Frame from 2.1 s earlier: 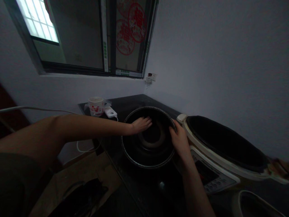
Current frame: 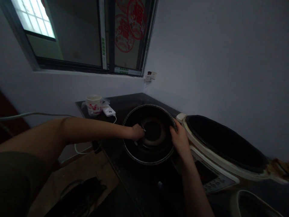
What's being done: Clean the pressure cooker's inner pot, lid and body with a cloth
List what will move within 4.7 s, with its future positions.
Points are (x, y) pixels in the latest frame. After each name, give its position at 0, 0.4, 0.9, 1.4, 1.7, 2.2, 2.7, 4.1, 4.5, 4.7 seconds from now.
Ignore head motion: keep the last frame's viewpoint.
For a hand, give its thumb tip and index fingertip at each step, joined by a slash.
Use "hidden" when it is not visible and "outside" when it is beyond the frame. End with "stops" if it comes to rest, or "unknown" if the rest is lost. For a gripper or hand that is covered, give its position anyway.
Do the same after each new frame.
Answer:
black cloth with white edge: (141, 135) (159, 147) (156, 148) (153, 149) (151, 150) (139, 128) hidden (148, 123) (139, 132) (142, 138)
left hand: (139, 139)/(139, 138) (158, 153)/(161, 149) (162, 121)/(167, 121) unknown
right hand: (170, 126)/(167, 117) (170, 126)/(166, 117) (171, 127)/(168, 118) (172, 131)/(167, 118) stops

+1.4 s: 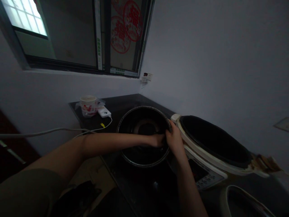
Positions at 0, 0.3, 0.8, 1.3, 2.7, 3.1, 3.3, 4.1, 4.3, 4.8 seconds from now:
black cloth with white edge: (148, 150) (147, 151) (135, 129) hidden (144, 124) (135, 133) (138, 139) (145, 128) (143, 131) (143, 137)

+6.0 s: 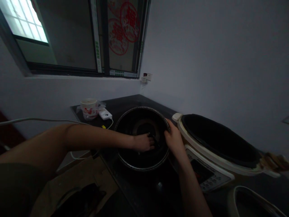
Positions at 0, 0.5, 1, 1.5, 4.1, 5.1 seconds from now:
black cloth with white edge: (152, 142) (148, 128) (158, 140) (137, 141) hidden hidden
left hand: (149, 148)/(152, 149) (153, 127)/(155, 122) (157, 151)/(159, 147) (132, 148)/(133, 150) unknown

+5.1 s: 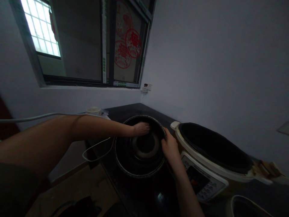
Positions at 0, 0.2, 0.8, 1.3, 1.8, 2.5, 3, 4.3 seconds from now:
black cloth with white edge: hidden hidden (144, 134) (150, 152) (144, 147) (142, 148) (137, 151) (141, 145)

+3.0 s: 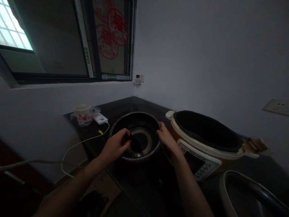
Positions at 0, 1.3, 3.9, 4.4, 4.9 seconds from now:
gold inner pot with black interior: (135, 139) (138, 138) (132, 141) (130, 148) (133, 150)
black cloth with white edge: (134, 145) (137, 138) hidden (172, 182) (132, 169)
left hand: (129, 141)/(129, 138) (134, 134)/(134, 132) (110, 132)/(117, 129) (104, 155)/(106, 148) (110, 161)/(117, 153)

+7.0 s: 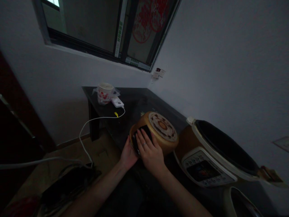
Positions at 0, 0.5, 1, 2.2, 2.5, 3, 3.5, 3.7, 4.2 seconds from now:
gold inner pot with black interior: (154, 134) (156, 132) (155, 133) (157, 147) (160, 135) (152, 145) (163, 151) (161, 150) (154, 140)
black cloth with white edge: (142, 139) (146, 132) (163, 132) (162, 118) (149, 135) (159, 121) (173, 117) (172, 117) (148, 128)
left hand: (131, 138)/(138, 134) (133, 124)/(140, 121) (139, 116)/(152, 119) (144, 130)/(146, 131) (141, 126)/(142, 125) (136, 130)/(142, 130) (141, 147)/(145, 144) (142, 143)/(145, 141) (132, 135)/(134, 133)
right hand: (139, 148)/(135, 136) (145, 139)/(141, 127) (165, 141)/(157, 126) (166, 125)/(160, 110) (146, 143)/(143, 124) (167, 128)/(156, 113) (173, 119)/(169, 122) (173, 120)/(167, 121) (148, 134)/(145, 118)

